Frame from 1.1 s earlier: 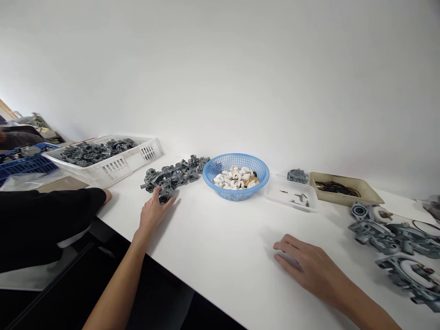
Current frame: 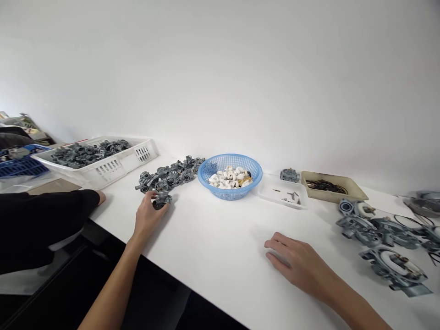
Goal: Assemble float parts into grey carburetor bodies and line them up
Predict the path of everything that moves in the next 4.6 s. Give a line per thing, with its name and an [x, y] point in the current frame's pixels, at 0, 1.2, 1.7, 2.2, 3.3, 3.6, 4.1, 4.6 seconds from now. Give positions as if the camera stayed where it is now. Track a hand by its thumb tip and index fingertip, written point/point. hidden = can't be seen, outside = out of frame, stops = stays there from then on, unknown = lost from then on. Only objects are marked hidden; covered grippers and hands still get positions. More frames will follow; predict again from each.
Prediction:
grey carburetor body: [161, 198] [276, 232] [277, 239] stops
left hand: [168, 202]/[159, 194] [272, 259]/[266, 210] [264, 245]/[272, 227] [262, 241]/[271, 230] [265, 247]/[269, 225] [266, 243]/[270, 229] [270, 248]/[271, 225] [268, 251]/[267, 230]
right hand: [272, 251]/[267, 253] [278, 256]/[275, 223] [277, 257]/[275, 231] [273, 255]/[275, 228] [282, 257]/[278, 228] [282, 246]/[278, 227] [286, 250]/[281, 222] [278, 251]/[275, 229]

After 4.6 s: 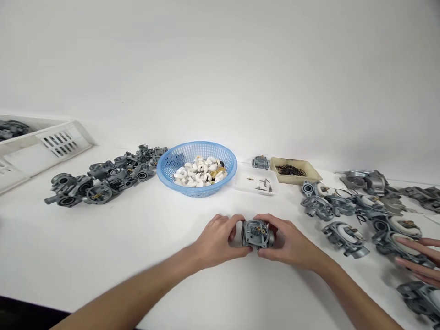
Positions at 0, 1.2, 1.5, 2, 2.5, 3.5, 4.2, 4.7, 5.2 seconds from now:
white plastic float: hidden hidden hidden hidden hidden [262, 214] [266, 213] [270, 225] [253, 225]
left hand: [248, 251]/[246, 227] [248, 252]/[245, 229] [247, 253]/[245, 228] [248, 255]/[244, 229] [250, 259]/[243, 230] [248, 253]/[245, 228] [244, 249]/[246, 209] [267, 233]/[276, 215] [257, 233]/[257, 217]
right hand: [260, 251]/[254, 226] [260, 253]/[252, 223] [259, 253]/[252, 223] [260, 215]/[257, 195] [200, 176]/[197, 175] [261, 211]/[266, 215] [271, 219]/[271, 221] [271, 229]/[281, 233] [278, 207]/[274, 217]

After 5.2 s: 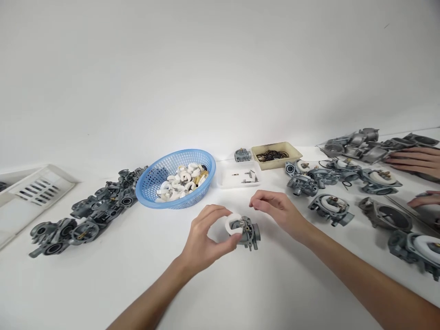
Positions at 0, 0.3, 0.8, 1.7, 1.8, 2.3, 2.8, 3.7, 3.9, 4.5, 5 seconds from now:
white plastic float: [234, 225] [240, 228] [240, 228] [241, 230] [240, 229] [241, 232] [246, 231] [241, 231] stops
translucent white tray: [239, 175] [239, 175] [239, 175] [239, 175] [239, 175] [239, 175] [239, 175] [244, 178] [246, 178] [245, 180] [247, 183]
left hand: [239, 232]/[235, 216] [243, 237]/[241, 221] [245, 235]/[244, 218] [243, 236]/[243, 221] [243, 236]/[242, 221] [247, 244]/[241, 224] [254, 247]/[244, 225] [245, 240]/[241, 226] [244, 239]/[240, 226] [241, 236]/[239, 222] [240, 236]/[240, 223]
right hand: [252, 200]/[253, 211] [250, 201]/[252, 212] [245, 208]/[246, 218] [244, 211]/[245, 220] [242, 212]/[244, 221] [238, 206]/[237, 207] [185, 183]/[188, 182] [253, 181]/[257, 180] [257, 181]/[258, 183] [259, 184]/[269, 187] [255, 178]/[256, 175]

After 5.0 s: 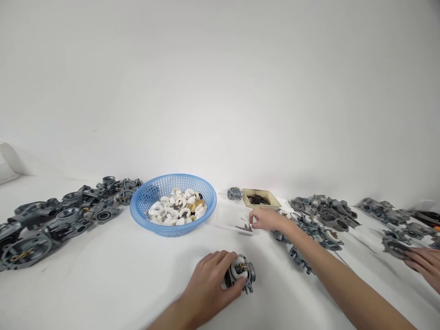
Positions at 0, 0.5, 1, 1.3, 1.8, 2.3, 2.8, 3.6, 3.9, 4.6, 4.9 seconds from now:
thin metal hinge pin: hidden hidden [250, 222] [247, 221] [248, 262] [248, 260] [247, 260] [247, 258] [248, 261] hidden hidden
left hand: [238, 276]/[239, 260] [237, 278]/[239, 261] [239, 278]/[239, 261] [239, 276]/[240, 260] [240, 276]/[243, 259] [241, 277]/[243, 260] [238, 278]/[243, 259] [241, 276]/[241, 258] [243, 276]/[241, 259] [241, 278]/[240, 261] [245, 288]/[241, 260]
right hand: [248, 217]/[247, 214] [234, 207]/[235, 206] [244, 205]/[243, 206] [248, 231]/[250, 232] [251, 255]/[252, 256] [248, 252]/[249, 255] [245, 252]/[246, 255] [249, 247]/[246, 257] [250, 256]/[247, 260] [251, 280]/[250, 263] [251, 280]/[250, 266]

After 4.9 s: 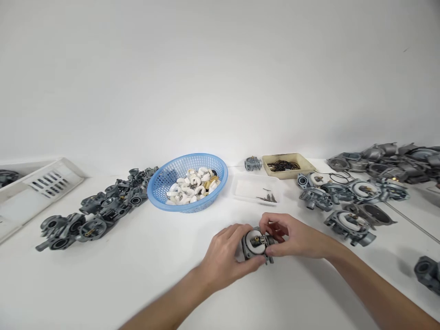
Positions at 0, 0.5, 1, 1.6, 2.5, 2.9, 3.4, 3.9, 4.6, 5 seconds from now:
right hand: [266, 252]/[266, 238] [264, 252]/[265, 238] [262, 260]/[258, 236] [261, 261]/[253, 235] [259, 257]/[253, 231] stops

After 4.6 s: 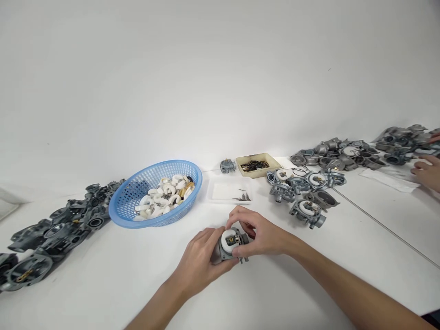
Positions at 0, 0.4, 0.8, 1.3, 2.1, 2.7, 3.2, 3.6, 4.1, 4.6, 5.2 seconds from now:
dark grey metal housing: [324, 199] [324, 199] [324, 199] [324, 199] [324, 199] [325, 198] [354, 194] hidden hidden hidden hidden
grey carburetor with white float: [321, 180] [321, 180] [321, 180] [321, 180] [321, 180] [321, 180] [321, 180] [321, 180] [321, 182] [336, 200] [337, 202]
right hand: [234, 258]/[226, 232] [233, 258]/[227, 234] [233, 257]/[227, 235] [234, 259]/[226, 238] [245, 239]/[236, 217] [320, 205]/[325, 207] [360, 197]/[365, 199] unknown

